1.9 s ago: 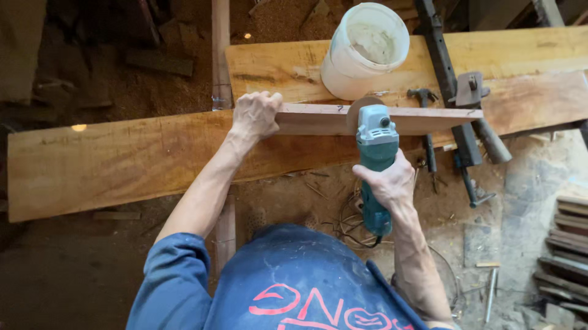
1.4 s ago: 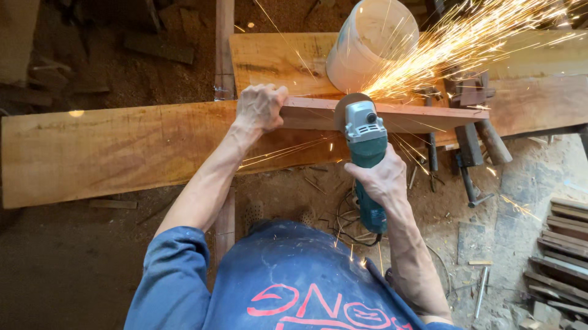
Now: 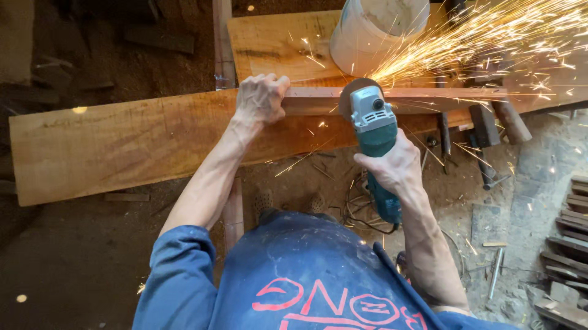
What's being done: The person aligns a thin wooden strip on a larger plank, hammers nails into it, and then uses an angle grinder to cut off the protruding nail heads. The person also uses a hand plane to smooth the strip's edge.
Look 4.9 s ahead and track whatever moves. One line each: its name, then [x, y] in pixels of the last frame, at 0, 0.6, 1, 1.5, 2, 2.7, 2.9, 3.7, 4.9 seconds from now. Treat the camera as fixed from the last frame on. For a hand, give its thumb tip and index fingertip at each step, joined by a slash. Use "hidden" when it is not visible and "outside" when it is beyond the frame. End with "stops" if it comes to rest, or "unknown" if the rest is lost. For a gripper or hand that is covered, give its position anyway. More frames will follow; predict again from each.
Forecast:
teal angle grinder: [378, 145] [373, 144] [380, 144] [380, 142] [383, 140] [395, 143] [388, 156] [391, 147] [394, 141]
short reddish wooden board: [334, 101] [336, 99] [340, 102] [342, 100] [344, 100] [352, 96] [348, 98] [352, 103] [357, 98]
right hand: [358, 158]/[382, 136] [351, 154]/[382, 135] [358, 153]/[389, 134] [359, 152]/[388, 133] [359, 152]/[389, 133] [371, 153]/[396, 137] [365, 165]/[385, 146] [367, 152]/[401, 133] [371, 148]/[411, 126]

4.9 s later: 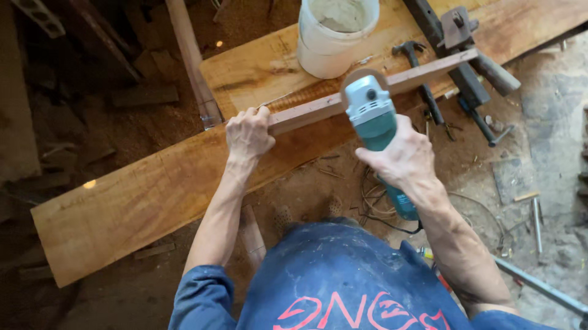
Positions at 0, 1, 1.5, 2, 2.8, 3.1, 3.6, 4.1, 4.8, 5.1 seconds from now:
teal angle grinder: [379, 138] [487, 120] [483, 102] [489, 154] [464, 187] [465, 216] [463, 263] [473, 262] [412, 245] [417, 230]
short reddish wooden board: [334, 104] [360, 97] [358, 100] [339, 103] [338, 130] stops
left hand: [263, 131]/[264, 120] [292, 112]/[293, 107] [291, 114]/[294, 113] [282, 125]/[279, 125] [340, 182]/[326, 159] [423, 246]/[418, 230] [410, 266]/[413, 257] [435, 280]/[422, 256] [402, 243]/[393, 237] [387, 235]/[380, 232]
right hand: [359, 151]/[390, 119] [473, 120]/[497, 111] [471, 111]/[499, 97] [488, 148]/[483, 146] [479, 181]/[453, 166] [478, 212]/[458, 199] [460, 262]/[448, 253] [454, 258]/[445, 254] [398, 240]/[399, 251] [380, 225]/[394, 231]

